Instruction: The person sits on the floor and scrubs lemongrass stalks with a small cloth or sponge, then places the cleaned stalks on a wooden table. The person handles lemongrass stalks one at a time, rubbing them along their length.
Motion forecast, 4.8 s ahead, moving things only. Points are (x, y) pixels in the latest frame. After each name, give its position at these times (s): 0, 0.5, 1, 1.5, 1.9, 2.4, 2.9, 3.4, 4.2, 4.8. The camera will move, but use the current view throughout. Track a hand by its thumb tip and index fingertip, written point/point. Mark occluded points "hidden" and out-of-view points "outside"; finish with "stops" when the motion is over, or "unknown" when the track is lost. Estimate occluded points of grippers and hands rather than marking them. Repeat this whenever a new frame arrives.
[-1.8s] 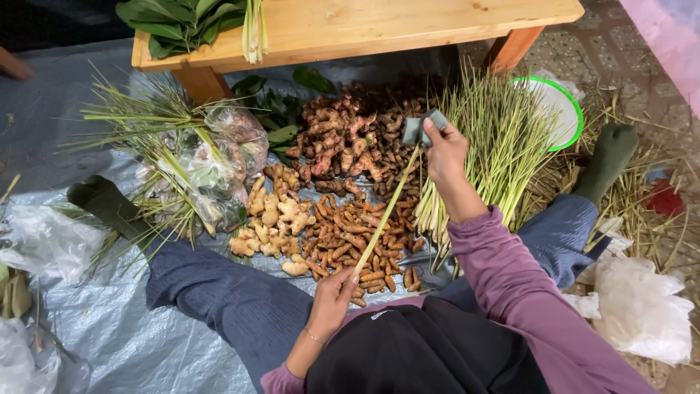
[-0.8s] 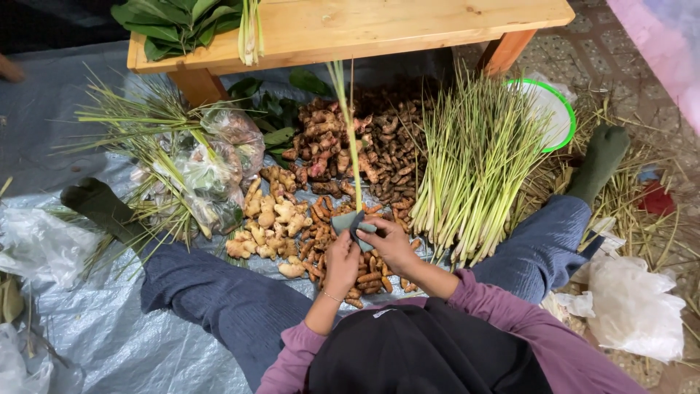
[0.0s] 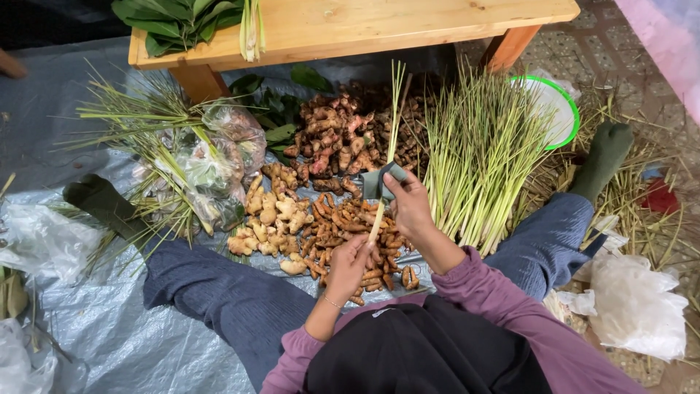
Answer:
small grey-blue scrubbing cloth: (382, 181) (367, 216) (367, 205) (384, 167) (395, 146) (433, 115) (383, 192) (369, 224) (391, 167) (412, 127)
lemongrass stalk: (390, 156) (378, 150) (371, 149) (388, 169) (389, 182) (392, 195) (372, 156) (389, 174) (385, 192) (387, 205)
left hand: (370, 243)/(378, 237) (364, 236)/(373, 232) (368, 232)/(373, 224) (372, 251)/(377, 246) (368, 263)/(374, 258) (361, 272)/(364, 273) (346, 233)/(353, 227) (363, 235)/(365, 227) (374, 266)/(372, 251) (368, 278)/(372, 271)
right hand: (387, 177)/(388, 171) (369, 217)/(373, 213) (368, 202)/(372, 200) (390, 165)/(390, 163) (402, 141)/(403, 139) (437, 109)/(441, 107) (389, 185)/(388, 184) (366, 220)/(370, 216) (393, 161)/(392, 161) (419, 122)/(419, 118)

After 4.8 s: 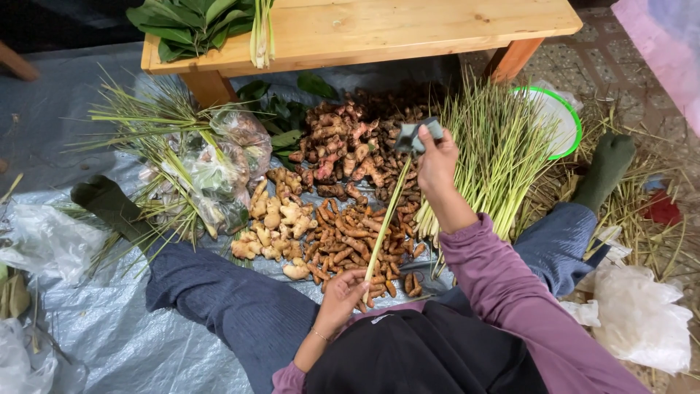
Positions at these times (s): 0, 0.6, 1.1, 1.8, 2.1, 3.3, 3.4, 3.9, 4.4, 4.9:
small grey-blue scrubbing cloth: (417, 135) (428, 163) (369, 230) (371, 219) (374, 228) (452, 120) (469, 118) (438, 192) (433, 213) (465, 211)
lemongrass stalk: (390, 210) (361, 184) (388, 162) (385, 155) (394, 158) (387, 199) (370, 189) (251, 11) (252, 18) hidden
left hand: (371, 283)/(375, 276) (362, 272)/(358, 248) (367, 244)/(367, 236) (374, 238)/(370, 229) (372, 246)/(370, 238) (339, 283)/(337, 278) (332, 275)/(330, 269) (256, 101)/(250, 99) (245, 78)/(241, 78) (367, 189)/(368, 186)
right hand: (423, 129)/(424, 126) (440, 152)/(440, 155) (367, 227)/(372, 227) (369, 217)/(375, 217) (374, 224)/(379, 225) (465, 113)/(466, 108) (482, 111)/(487, 104) (444, 183)/(448, 185) (438, 207)/(442, 208) (469, 204)/(474, 205)

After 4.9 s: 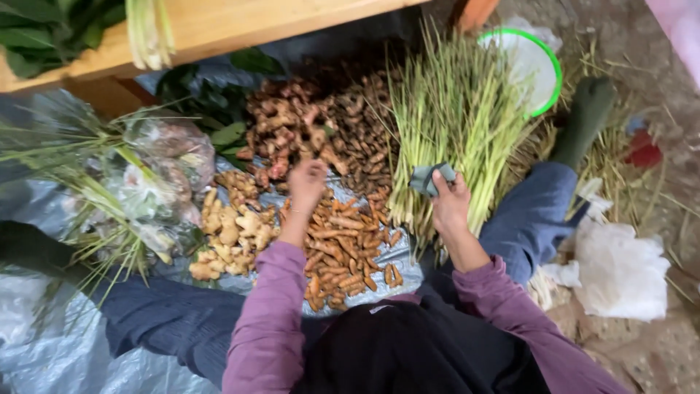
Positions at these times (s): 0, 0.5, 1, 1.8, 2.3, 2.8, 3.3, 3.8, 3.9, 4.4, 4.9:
small grey-blue scrubbing cloth: (431, 178) (440, 187) (393, 201) (388, 188) (394, 165) (328, 229) (342, 201) (353, 191) (361, 176) (335, 223) (353, 174)
lemongrass stalk: hidden (395, 141) (387, 161) (391, 171) (326, 213) (329, 155) (342, 146) (364, 130) (369, 141) (351, 130) (365, 124)
left hand: (323, 168)/(324, 165) (390, 195)/(386, 186) (376, 219)/(375, 215) (373, 238)/(367, 234) (299, 288)/(304, 289) (331, 241)/(337, 238) (336, 240)/(344, 235) (349, 243)/(351, 232) (353, 252)/(356, 237) (344, 239)/(337, 223) (348, 241)/(344, 227)
right hand: (434, 170)/(440, 171) (445, 179)/(451, 183) (395, 196)/(398, 192) (386, 184)/(383, 179) (399, 163)/(399, 158) (337, 225)/(330, 216) (353, 185)/(343, 183) (345, 186)/(353, 182) (356, 169)/(363, 167) (316, 226)/(334, 220) (345, 162)/(353, 163)

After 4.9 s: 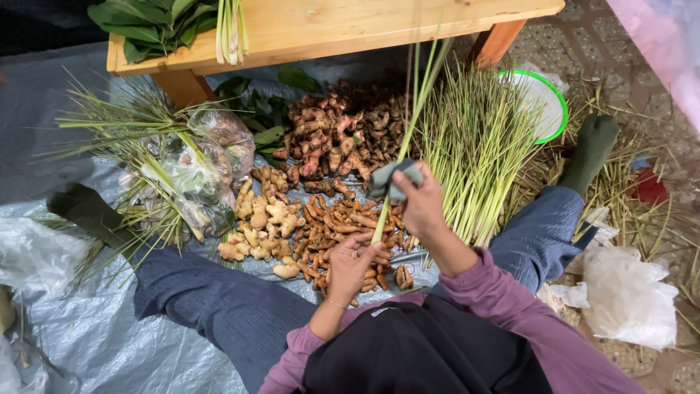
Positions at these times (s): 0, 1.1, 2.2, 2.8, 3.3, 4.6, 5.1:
small grey-blue scrubbing cloth: (394, 180) (372, 212) (368, 214) (370, 216) (373, 211) (392, 151) (390, 119)
lemongrass stalk: (407, 140) (382, 145) (373, 143) (372, 139) (381, 137) (390, 161) (383, 155)
left hand: (379, 244)/(376, 232) (367, 225)/(372, 227) (368, 224)/(368, 230) (373, 234)/(372, 227) (373, 234)/(373, 231) (370, 259)/(368, 252) (357, 255)/(358, 248)
right hand: (388, 169)/(395, 170) (371, 209)/(380, 207) (364, 219)/(373, 214) (367, 223)/(375, 218) (367, 216)/(375, 208) (391, 148)/(397, 147) (392, 114)/(399, 117)

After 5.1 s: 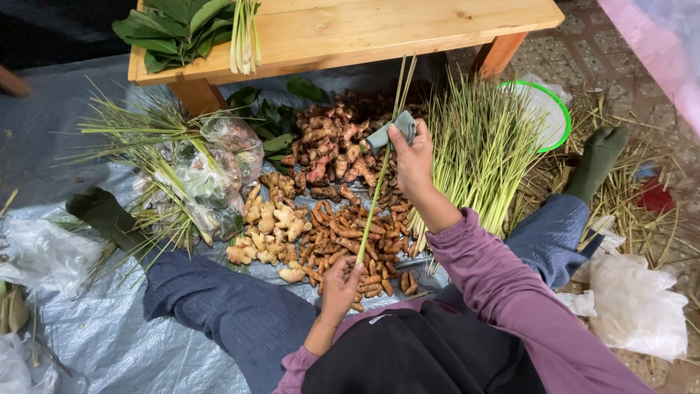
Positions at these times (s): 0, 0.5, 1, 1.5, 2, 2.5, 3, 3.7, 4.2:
small grey-blue scrubbing cloth: (392, 131) (400, 116) (403, 110) (387, 168) (372, 212) (374, 204) (418, 153) (457, 134) (371, 204)
lemongrass stalk: (385, 166) (385, 176) (381, 183) (345, 179) (376, 162) (378, 161) (382, 180) (362, 189) (370, 186)
left hand: (359, 264)/(361, 258) (351, 270)/(356, 262) (352, 271)/(355, 264) (352, 254)/(360, 251) (367, 249)/(374, 247) (368, 238)/(375, 235) (366, 258)/(374, 252) (354, 263)/(357, 261) (359, 256)/(362, 252)
right hand: (394, 127)/(400, 130) (403, 111)/(413, 116) (408, 104)/(417, 111) (395, 159)/(392, 171) (364, 206)/(369, 208) (375, 196)/(381, 193) (422, 145)/(426, 142) (461, 130)/(465, 128) (381, 199)/(376, 192)

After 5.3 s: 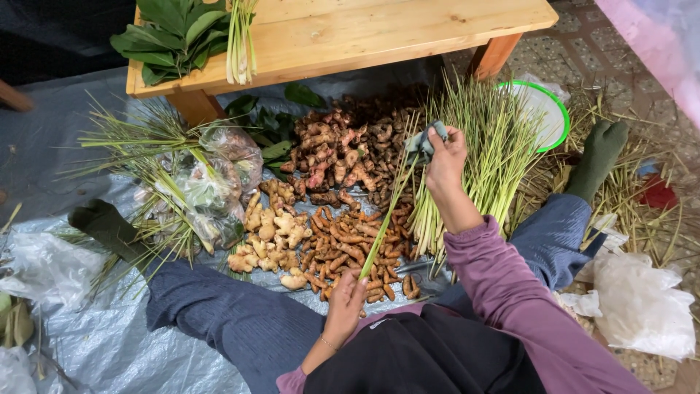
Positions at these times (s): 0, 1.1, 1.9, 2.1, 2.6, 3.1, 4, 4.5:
small grey-blue scrubbing cloth: (427, 141) (385, 194) (419, 145) (443, 128) (389, 195) (368, 221) (413, 149) (424, 136)
lemongrass stalk: (393, 202) (388, 199) (393, 210) (386, 214) (348, 176) (382, 174) (388, 210) (386, 208)
left hand: (367, 280)/(371, 280) (366, 270)/(371, 269) (362, 284)/(367, 282) (356, 288)/(361, 287) (342, 255)/(354, 254) (366, 246)/(373, 250) (359, 284)/(363, 293) (349, 281)/(354, 290)
right hand: (432, 131)/(439, 129) (392, 181)/(394, 184) (432, 129)/(439, 128) (461, 116)/(461, 112) (405, 176)/(402, 177) (370, 211)/(369, 211) (419, 134)/(419, 136) (435, 120)/(435, 124)

